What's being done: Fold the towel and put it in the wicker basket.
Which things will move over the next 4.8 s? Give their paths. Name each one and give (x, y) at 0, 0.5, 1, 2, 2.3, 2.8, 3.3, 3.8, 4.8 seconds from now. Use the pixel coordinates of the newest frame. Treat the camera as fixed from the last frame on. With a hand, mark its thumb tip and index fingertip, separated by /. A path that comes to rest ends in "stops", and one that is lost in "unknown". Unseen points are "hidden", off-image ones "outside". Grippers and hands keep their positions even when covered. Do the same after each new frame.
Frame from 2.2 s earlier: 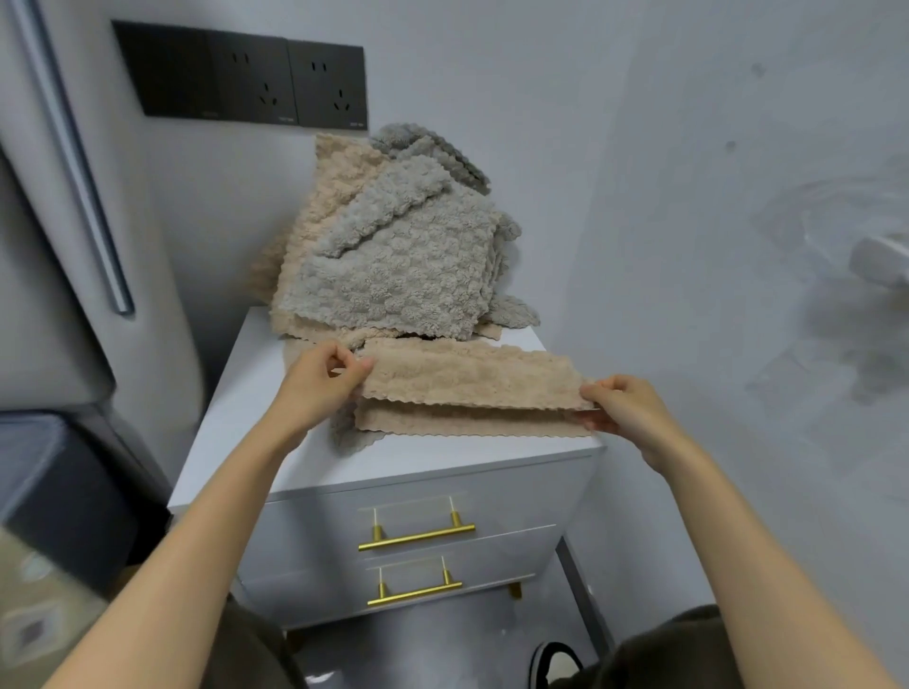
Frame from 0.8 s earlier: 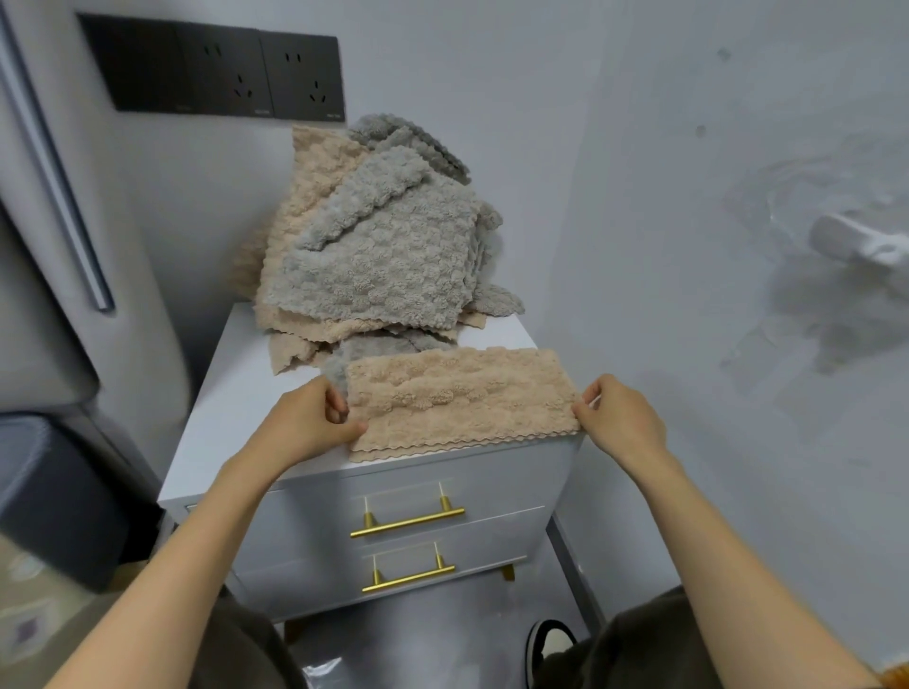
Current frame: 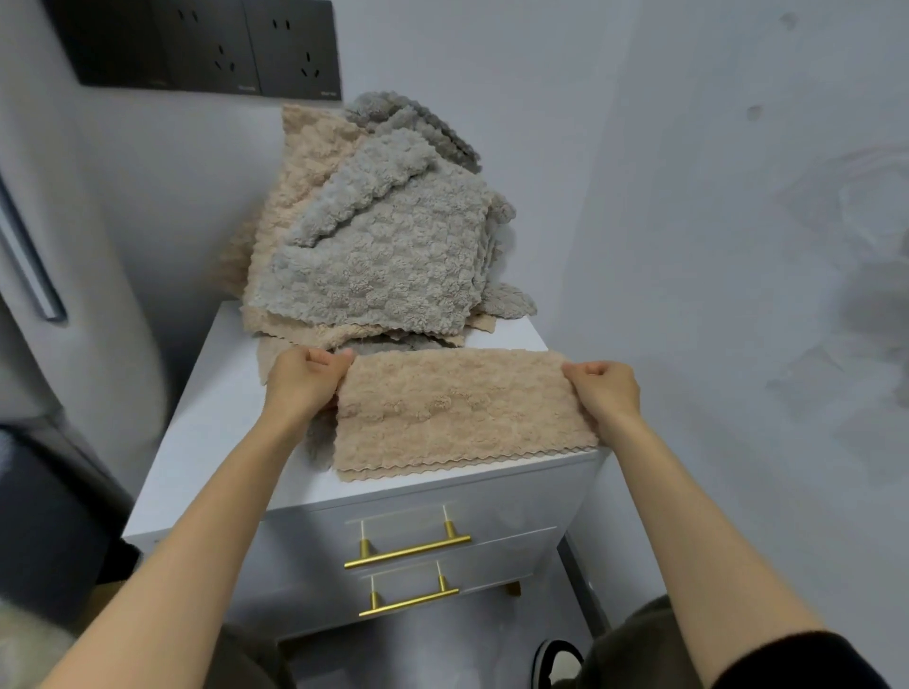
beige textured towel: (462, 409) (462, 410) (473, 406) (498, 389) (509, 388) (520, 390) (531, 392) stops
left hand: (353, 346)/(342, 372) (390, 367)/(370, 342) (411, 386)/(370, 380) (450, 421)/(417, 423) (460, 457)/(473, 411) (485, 474)/(472, 437) (490, 415)/(448, 453) (511, 427)/(512, 424) (494, 406)/(474, 413)
right hand: (563, 361)/(570, 378) (557, 360)/(566, 378) (570, 365)/(580, 364) (528, 393)/(513, 380) (517, 516)/(513, 457) (573, 445)/(573, 452) (585, 427)/(596, 439) (582, 460)/(560, 442) (586, 415)/(604, 410)

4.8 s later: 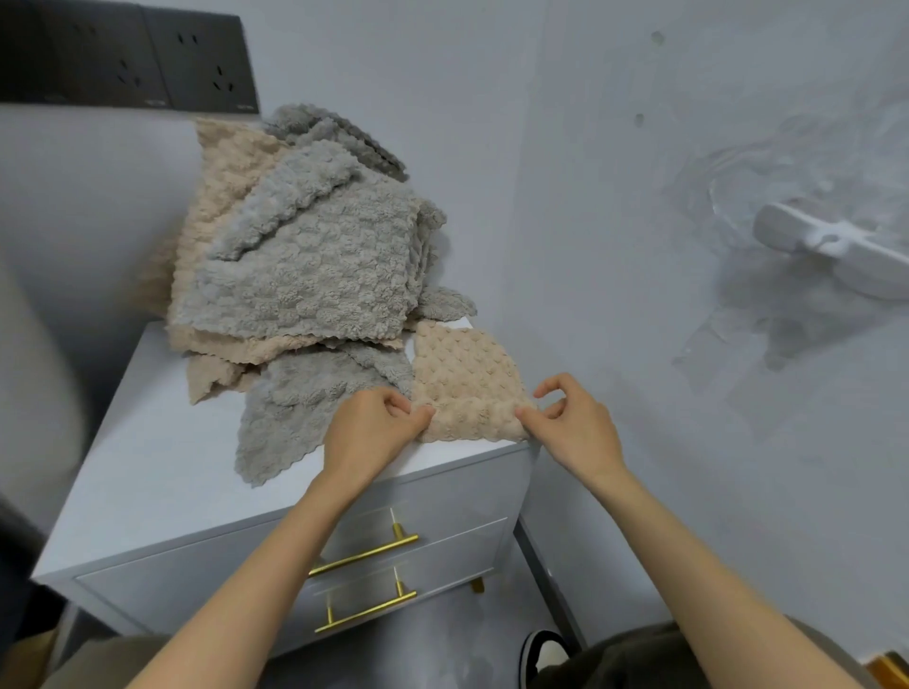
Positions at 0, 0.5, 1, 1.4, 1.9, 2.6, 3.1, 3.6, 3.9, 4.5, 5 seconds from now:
beige textured towel: (467, 388) (465, 382) (467, 381) (462, 402) (457, 398) (459, 406) (459, 409) (455, 407) (461, 417) (457, 420) (483, 436)
left hand: (431, 405)/(413, 413) (437, 437)/(454, 421) (425, 418)/(440, 392) (418, 408)/(407, 419) (428, 407)/(433, 405) (417, 404)/(413, 420) (420, 397)/(422, 386) (422, 421)/(431, 388) (424, 399)/(405, 426) (433, 409)/(404, 423) (450, 393)/(438, 406)
right hand: (518, 405)/(536, 399) (503, 446)/(480, 419) (526, 421)/(506, 404) (520, 409)/(521, 413) (506, 437)/(475, 409) (510, 410)/(506, 417) (510, 403)/(486, 397) (505, 424)/(483, 390) (507, 402)/(492, 413) (494, 410)/(515, 420) (524, 420)/(524, 434)

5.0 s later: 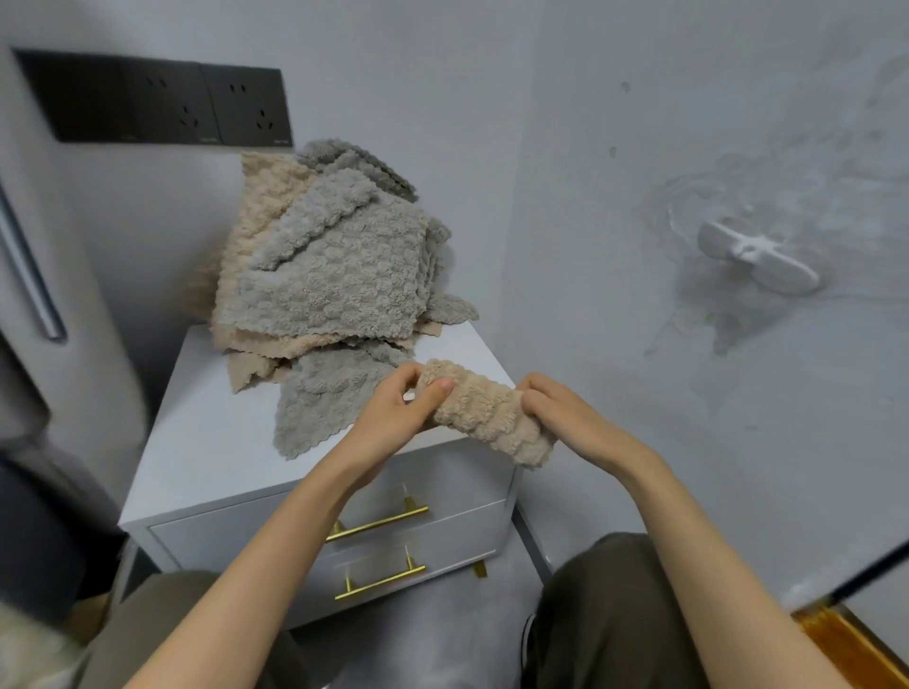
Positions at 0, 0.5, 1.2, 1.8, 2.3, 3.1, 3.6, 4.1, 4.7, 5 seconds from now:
beige textured towel: (483, 411) (694, 489) outside outside outside outside outside outside hidden hidden
left hand: (456, 375)/(446, 389) (632, 402)/(627, 397) (826, 649)/(799, 610) outside outside outside outside/(764, 676) (553, 478)/(570, 456) (301, 420)/(308, 386) (313, 399)/(324, 373)
right hand: (517, 399)/(518, 412) (670, 462)/(676, 462) outside outside outside outside outside (663, 543)/(640, 510) (404, 403)/(398, 371) (381, 390)/(372, 376)

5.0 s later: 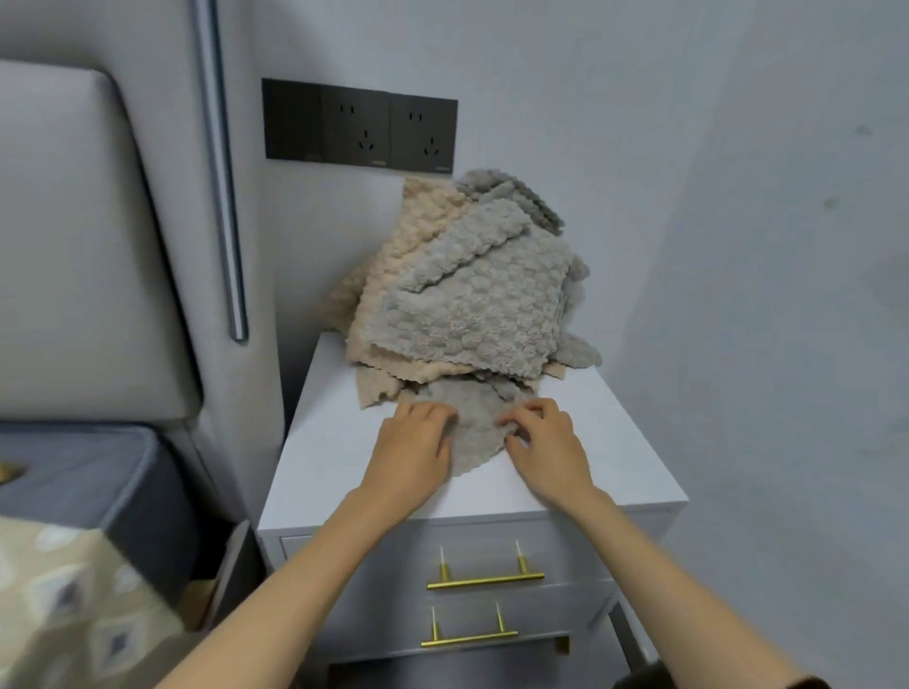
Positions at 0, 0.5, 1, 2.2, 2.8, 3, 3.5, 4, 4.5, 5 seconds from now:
gray textured towel: (476, 415) (502, 447) (624, 465) (551, 474) (540, 483) (535, 453) (519, 466) (533, 428) (540, 450) (542, 456)
left hand: (443, 432)/(454, 406) (490, 393)/(524, 366) (476, 395)/(491, 359) (470, 472)/(410, 402) (427, 399)/(422, 350) (418, 378)/(414, 354) (416, 409)/(414, 389) (413, 361)/(414, 382) (436, 384)/(428, 385) (450, 439)/(413, 460)
right hand: (508, 433)/(498, 415) (551, 420)/(530, 422) (669, 412)/(696, 434) (655, 428)/(648, 428) (639, 473)/(663, 419) (670, 411)/(705, 389) (665, 430)/(653, 407) (682, 403)/(658, 401) (658, 399)/(651, 394) (642, 449)/(665, 482)

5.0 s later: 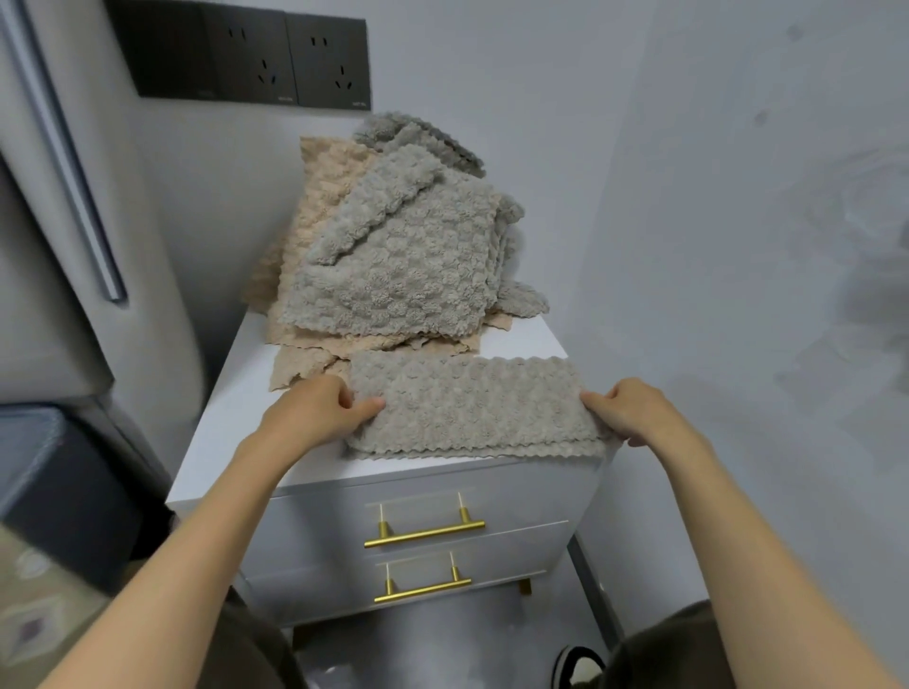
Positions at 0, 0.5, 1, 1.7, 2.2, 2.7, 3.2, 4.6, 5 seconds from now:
gray textured towel: (476, 406) (471, 405) (476, 407) (482, 397) (507, 392) (508, 384) (521, 382) (542, 389) (542, 387)
left hand: (381, 397)/(342, 420) (369, 385)/(346, 405) (384, 373)/(370, 334) (417, 368)/(389, 370) (472, 409)/(446, 393) (448, 415)/(443, 416) (455, 415)/(495, 414) (494, 411)/(474, 415) (514, 441)/(516, 420)
right hand: (580, 393)/(603, 424) (590, 409)/(607, 425) (577, 406)/(590, 433) (605, 354)/(601, 324) (561, 331)/(544, 300) (515, 486)/(492, 423) (556, 444)/(536, 424) (603, 437)/(615, 449) (590, 451)/(559, 433)

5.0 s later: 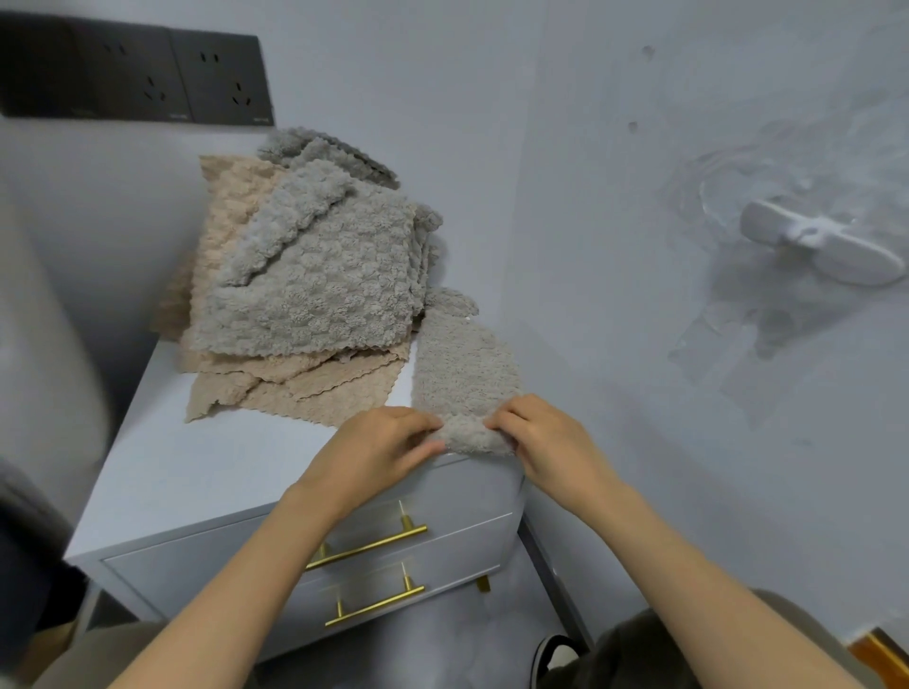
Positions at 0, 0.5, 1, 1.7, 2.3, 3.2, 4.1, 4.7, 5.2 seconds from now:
gray textured towel: (467, 386) (467, 382) (464, 378) (462, 374) (461, 375) (456, 388) (456, 396) stops
left hand: (444, 442)/(445, 421) (427, 416)/(432, 413) (421, 396)/(416, 404) (441, 421)/(450, 409) (422, 405)/(430, 408) (424, 408)/(438, 401) (421, 395)/(399, 418) (415, 394)/(418, 384) (408, 425)/(428, 387)
right hand: (519, 443)/(488, 429) (519, 429)/(502, 423) (516, 395)/(527, 400) (499, 434)/(477, 406) (516, 403)/(501, 391) (492, 405)/(475, 404) (498, 399)/(499, 401) (496, 396)/(477, 397) (508, 425)/(475, 388)

